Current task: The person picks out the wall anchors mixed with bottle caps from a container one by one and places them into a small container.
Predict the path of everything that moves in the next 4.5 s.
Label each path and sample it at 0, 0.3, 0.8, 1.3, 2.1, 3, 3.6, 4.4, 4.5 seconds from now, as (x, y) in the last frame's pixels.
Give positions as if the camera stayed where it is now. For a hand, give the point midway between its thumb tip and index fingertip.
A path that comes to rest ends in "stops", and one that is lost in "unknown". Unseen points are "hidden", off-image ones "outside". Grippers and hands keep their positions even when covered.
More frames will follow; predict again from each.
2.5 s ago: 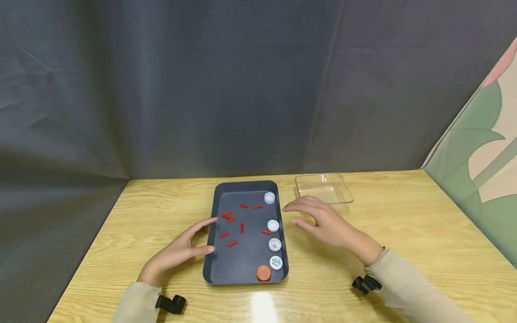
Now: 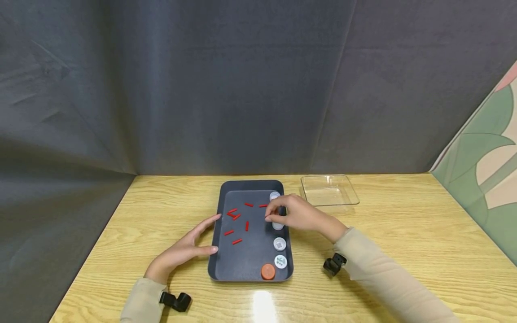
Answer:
red wall anchor: (267, 218) (274, 214) (291, 202) (307, 195) hidden (317, 208) stops
right hand: (272, 221) (278, 217) (297, 204) (311, 198) (320, 196) (309, 194) (283, 196) (265, 202) (265, 204)

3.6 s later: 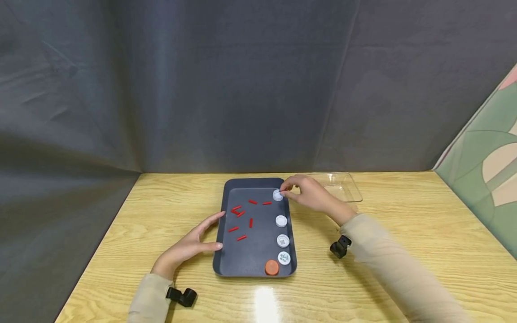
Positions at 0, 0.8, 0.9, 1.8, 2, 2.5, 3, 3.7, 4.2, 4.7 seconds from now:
red wall anchor: (267, 204) (267, 204) (267, 204) (266, 204) (266, 203) (265, 202) (264, 199) (272, 196) (292, 191) (311, 190)
right hand: (286, 194) (269, 200) (268, 201) (269, 207) (269, 207) (270, 207) (268, 201) (276, 199) (296, 194) (316, 192)

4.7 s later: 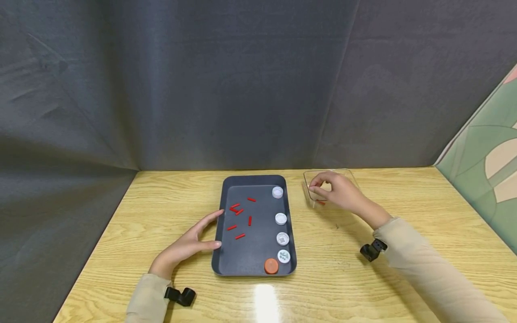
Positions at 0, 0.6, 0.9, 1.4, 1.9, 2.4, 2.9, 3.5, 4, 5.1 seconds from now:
red wall anchor: (311, 188) (324, 191) (326, 192) (328, 192) (318, 197) stops
right hand: (316, 190) (328, 194) (331, 194) (332, 194) (323, 192) (303, 198) (283, 205) (262, 215) (255, 219) (253, 224)

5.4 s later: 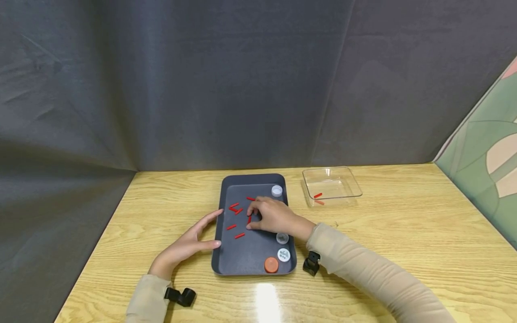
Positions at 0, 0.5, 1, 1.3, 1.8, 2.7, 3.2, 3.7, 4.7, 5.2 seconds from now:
red wall anchor: (250, 219) (250, 219) (252, 217) (260, 213) (271, 209) (291, 202) (305, 198) (317, 191) (329, 185) (329, 185)
right hand: (253, 223) (254, 222) (258, 219) (265, 216) (276, 212) (296, 204) (310, 199) (322, 194) (335, 186) (335, 185)

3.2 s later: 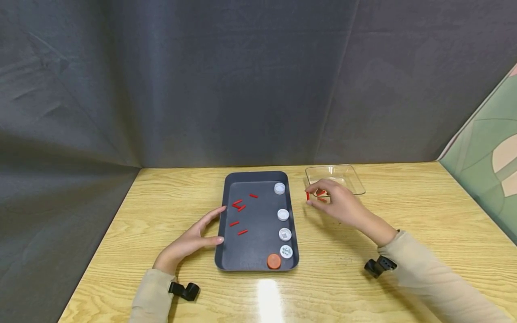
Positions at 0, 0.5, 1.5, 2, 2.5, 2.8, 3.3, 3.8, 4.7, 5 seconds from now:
red wall anchor: (308, 196) (320, 190) (332, 183) (332, 183) (323, 193) stops
right hand: (313, 197) (325, 192) (338, 185) (337, 184) (333, 181) (325, 184) (313, 187) (295, 193) (263, 209) (253, 216)

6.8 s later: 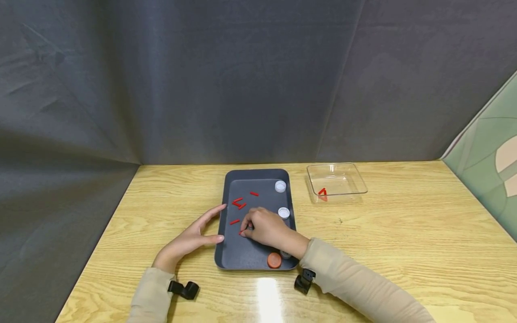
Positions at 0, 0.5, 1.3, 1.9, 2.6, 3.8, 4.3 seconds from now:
red wall anchor: (243, 231) (243, 230) (252, 217) (270, 207) (298, 194) (329, 179) (328, 177)
right hand: (247, 235) (247, 231) (256, 220) (274, 210) (305, 195) (335, 180) (334, 179)

